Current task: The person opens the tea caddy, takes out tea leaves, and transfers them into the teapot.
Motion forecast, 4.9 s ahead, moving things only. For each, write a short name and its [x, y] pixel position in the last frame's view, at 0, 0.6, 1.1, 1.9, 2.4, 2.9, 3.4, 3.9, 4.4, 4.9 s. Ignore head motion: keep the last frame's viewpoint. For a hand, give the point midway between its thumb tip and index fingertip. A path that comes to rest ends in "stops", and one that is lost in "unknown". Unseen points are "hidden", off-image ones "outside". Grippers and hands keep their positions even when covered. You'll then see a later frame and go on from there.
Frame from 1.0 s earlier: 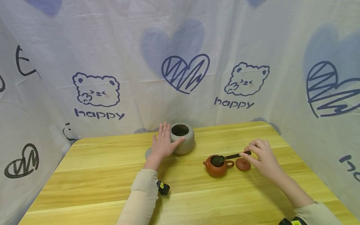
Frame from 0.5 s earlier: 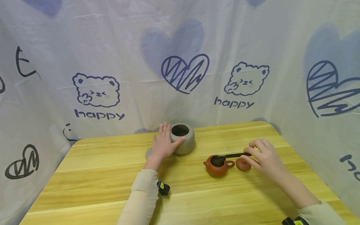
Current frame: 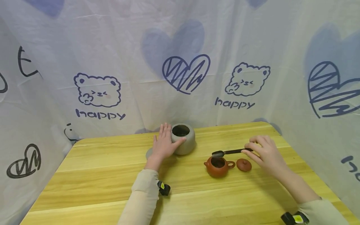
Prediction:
dark tea scoop: [232, 152] [219, 135] [203, 126] [189, 128] [186, 132] [188, 131] [193, 127] [200, 124] [212, 124] [226, 133]
right hand: [240, 149] [227, 132] [211, 125] [191, 125] [187, 129] [189, 127] [197, 123] [205, 121] [219, 120] [234, 129]

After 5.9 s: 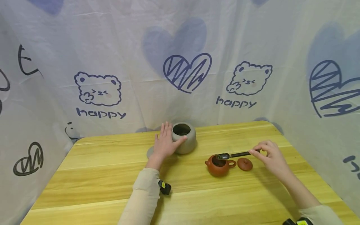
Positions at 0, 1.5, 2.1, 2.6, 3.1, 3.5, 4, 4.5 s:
dark tea scoop: [237, 154] [240, 159] [243, 151] [252, 145] [255, 145] [256, 145] [254, 147] [253, 147]
right hand: [245, 150] [249, 158] [251, 152] [257, 147] [259, 146] [260, 147] [258, 150] [257, 152]

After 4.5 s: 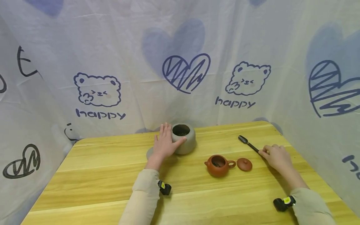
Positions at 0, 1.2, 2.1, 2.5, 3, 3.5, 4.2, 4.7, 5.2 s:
red clay teapot lid: [244, 164] [244, 164] [244, 164] [244, 163] [244, 163] [242, 157] [229, 156] [221, 158] [219, 160]
right hand: [256, 152] [258, 139] [243, 157] [241, 159] [240, 159] [239, 153] [228, 152] [219, 153] [216, 154]

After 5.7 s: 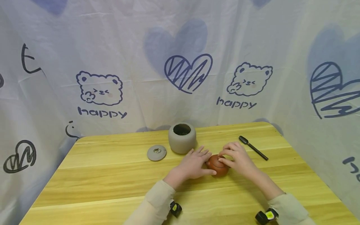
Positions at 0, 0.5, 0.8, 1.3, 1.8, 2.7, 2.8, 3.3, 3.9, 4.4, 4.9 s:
gray tea caddy lid with ring pull: [157, 153] [157, 153] [157, 153] [157, 153] [157, 153] [159, 152] [159, 152] [159, 152] [160, 148] [162, 139] [165, 128]
left hand: [211, 159] [202, 156] [194, 152] [176, 145] [162, 142] [160, 148] [160, 149] [160, 149] [160, 144] [161, 136] [165, 127]
right hand: [216, 156] [216, 156] [214, 153] [201, 144] [190, 135] [187, 132] stops

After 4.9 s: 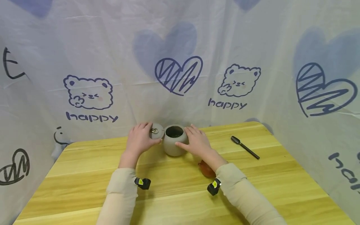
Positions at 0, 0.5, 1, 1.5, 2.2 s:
gray tea caddy lid with ring pull: [156, 131] [165, 127] [173, 127] [176, 128] [176, 131]
left hand: [157, 130] [166, 126] [174, 125] [176, 126] [176, 128]

